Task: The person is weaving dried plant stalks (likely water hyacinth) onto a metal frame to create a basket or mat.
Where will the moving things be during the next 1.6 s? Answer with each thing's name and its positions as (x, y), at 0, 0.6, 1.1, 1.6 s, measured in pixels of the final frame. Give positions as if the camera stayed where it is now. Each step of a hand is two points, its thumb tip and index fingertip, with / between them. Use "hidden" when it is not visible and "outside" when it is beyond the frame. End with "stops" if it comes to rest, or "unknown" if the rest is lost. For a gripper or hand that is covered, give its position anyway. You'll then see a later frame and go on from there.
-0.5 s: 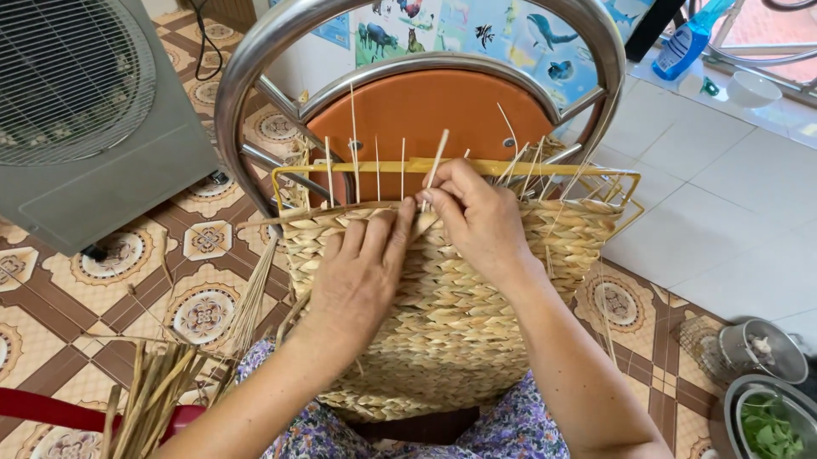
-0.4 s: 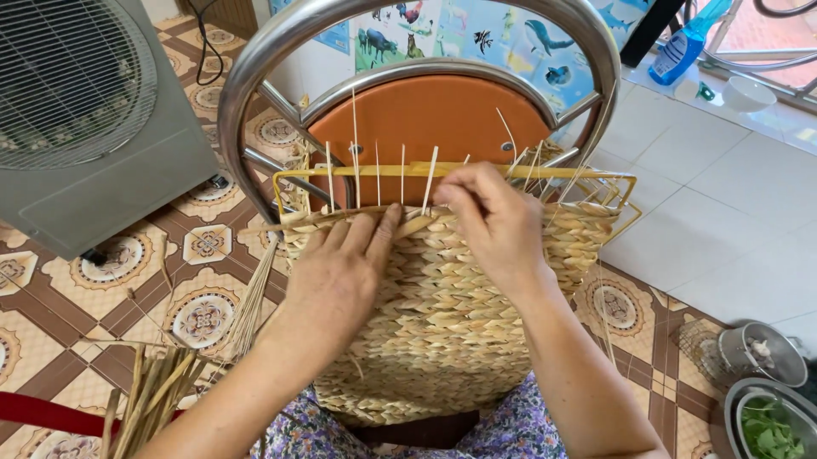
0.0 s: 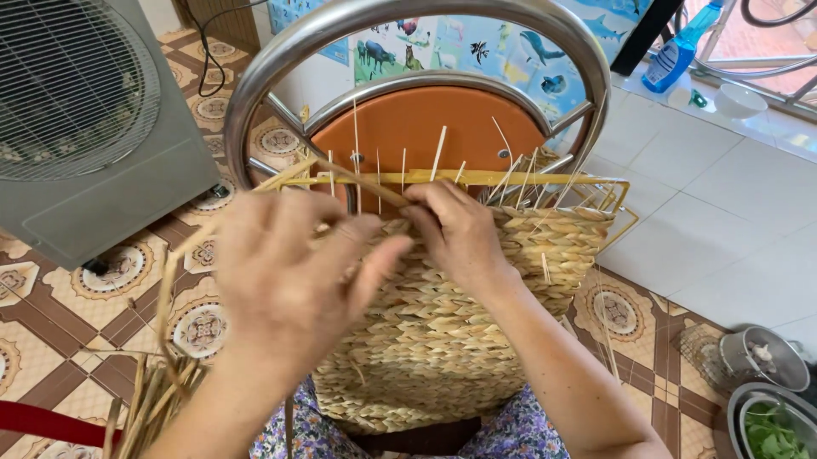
dried water hyacinth stalk: (360, 181) (379, 329) (397, 234) hidden
dried water hyacinth stalk: (185, 249) (284, 281) (260, 251) (353, 208)
left hand: (401, 238)/(362, 216) (406, 238)/(406, 225) (372, 251)/(359, 232) (356, 242)/(316, 209)
right hand: (407, 210)/(405, 200) (405, 204)/(398, 204) (414, 197)/(412, 190) (389, 215)/(389, 203)

